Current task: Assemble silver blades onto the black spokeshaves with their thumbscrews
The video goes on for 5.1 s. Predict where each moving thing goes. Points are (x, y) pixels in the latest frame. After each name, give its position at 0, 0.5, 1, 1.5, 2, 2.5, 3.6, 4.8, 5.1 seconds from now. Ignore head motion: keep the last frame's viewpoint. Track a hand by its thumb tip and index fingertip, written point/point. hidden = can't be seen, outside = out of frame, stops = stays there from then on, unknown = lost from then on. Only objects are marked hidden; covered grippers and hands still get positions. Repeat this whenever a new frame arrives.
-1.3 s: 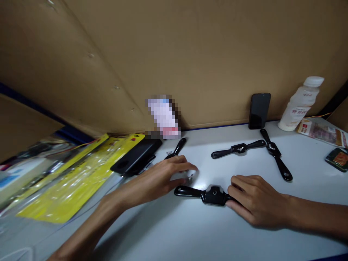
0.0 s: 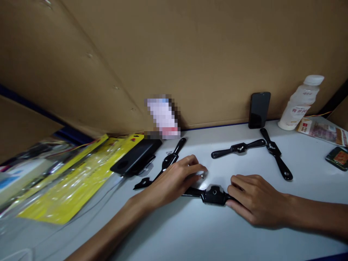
small silver screw: (194, 180) (202, 183) (212, 188) (214, 191) hidden hidden hidden hidden (214, 189)
left hand: (198, 174)/(206, 174) (199, 176)/(202, 180) (209, 186)/(213, 191) (214, 189)/(218, 197) (214, 187)/(218, 196) (217, 188)/(219, 197) (216, 193)/(221, 195) (215, 192)/(220, 189) (214, 192)/(213, 186)

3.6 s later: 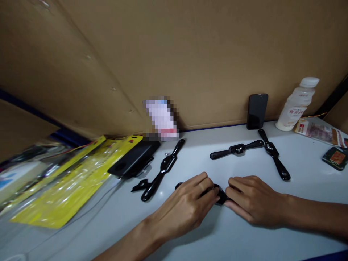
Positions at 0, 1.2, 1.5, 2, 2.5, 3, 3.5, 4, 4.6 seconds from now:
left hand: (215, 194)/(220, 196) (214, 193)/(219, 190) (212, 193)/(212, 187) (212, 193)/(213, 192) (211, 194)/(220, 198) (204, 194)/(227, 179) (206, 188)/(220, 180) (202, 190)/(221, 184) (200, 185)/(220, 179)
right hand: (226, 202)/(229, 200) (226, 202)/(229, 200) (226, 202)/(229, 201) (226, 202)/(229, 201) (226, 202)/(229, 200) (226, 203)/(229, 200) (226, 202)/(228, 199) (225, 202)/(224, 193) (225, 203)/(221, 190)

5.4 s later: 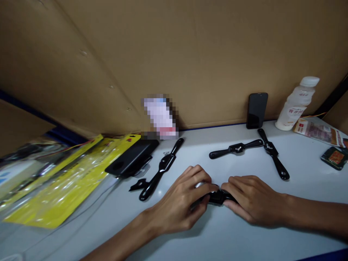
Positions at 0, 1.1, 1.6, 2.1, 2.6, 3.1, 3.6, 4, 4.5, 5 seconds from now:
left hand: (206, 194)/(220, 193) (202, 191)/(215, 199) (202, 190)/(216, 199) (203, 186)/(214, 186) (207, 189)/(212, 187) (208, 190)/(212, 189) (206, 185)/(215, 183) (205, 186)/(214, 185) (206, 187)/(210, 190) (205, 185)/(208, 189)
right hand: (225, 203)/(224, 194) (225, 202)/(225, 195) (225, 202)/(225, 195) (225, 202)/(225, 195) (225, 202)/(219, 187) (225, 201)/(220, 188) (225, 201)/(222, 191) (225, 201)/(222, 190) (225, 202)/(219, 186) (225, 201)/(220, 188)

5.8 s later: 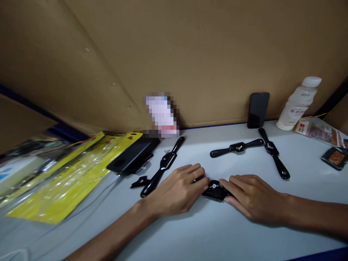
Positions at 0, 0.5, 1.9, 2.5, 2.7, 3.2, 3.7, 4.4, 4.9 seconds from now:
left hand: (205, 184)/(207, 188) (210, 188)/(217, 188) (215, 187)/(211, 187) (213, 187)/(214, 188) (210, 185)/(217, 186) (197, 189)/(214, 184) (199, 188)/(216, 185) (211, 190)/(217, 187) (212, 187)/(221, 186)

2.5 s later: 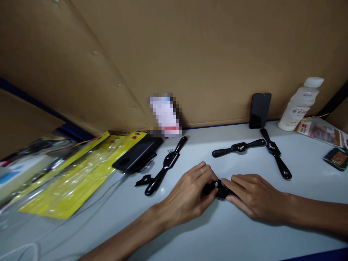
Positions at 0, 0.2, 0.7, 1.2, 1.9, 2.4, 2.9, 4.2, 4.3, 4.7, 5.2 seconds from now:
silver thumbscrew: (216, 184) (217, 183) (216, 181) (216, 180) (217, 182) (217, 183) (208, 180) (217, 180) hidden hidden hidden
left hand: (215, 186)/(217, 187) (212, 184)/(219, 185) (199, 187)/(217, 183) (202, 186)/(218, 184) (214, 188)/(219, 186) (215, 186)/(223, 185) (207, 179)/(211, 185) (214, 187)/(217, 184) (215, 187)/(220, 184) (212, 186)/(221, 189) (207, 189)/(221, 200)
right hand: (227, 197)/(222, 185) (228, 197)/(222, 185) (228, 197)/(222, 185) (228, 197)/(221, 184) (228, 197)/(222, 185) (228, 197)/(222, 185) (228, 197)/(228, 192) (228, 197)/(228, 193) (228, 196)/(226, 190) (228, 200)/(221, 183) (227, 203)/(222, 187)

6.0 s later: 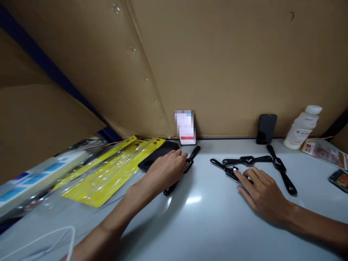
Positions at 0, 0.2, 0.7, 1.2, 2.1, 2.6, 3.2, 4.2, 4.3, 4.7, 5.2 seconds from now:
black spokeshave: (186, 166) (184, 167) (203, 203) (225, 194) (223, 195) (223, 195) (224, 195) (224, 195) (223, 195) (221, 200) (220, 203)
black cap plate: (163, 182) (163, 182) (163, 182) (163, 182) (163, 182) (163, 182) (166, 180) (211, 170) stops
silver slotted blade: (167, 170) (167, 170) (167, 170) (173, 171) (184, 173) (184, 172) (184, 172) (176, 177) (168, 180) (216, 188) (221, 198)
pair of silver screws: (184, 158) (184, 158) (184, 158) (184, 158) (184, 158) (184, 160) (191, 167) stops
left hand: (185, 162)/(183, 164) (187, 167)/(185, 168) (189, 200)/(206, 206) (174, 158)/(180, 158) (181, 168)/(189, 169) (182, 161)/(184, 163) (157, 184)/(161, 180) (177, 179)/(179, 172) (173, 180)/(173, 179) (217, 181)/(211, 185) (223, 187)/(219, 193)
right hand: (240, 187)/(234, 175) (240, 193)/(232, 187) (241, 189)/(234, 185) (238, 204)/(235, 204) (237, 203)/(235, 204) (237, 203)/(236, 204) (237, 203)/(236, 204) (236, 203)/(236, 203) (236, 204)/(236, 203) (235, 208)/(235, 206) (234, 212)/(237, 209)

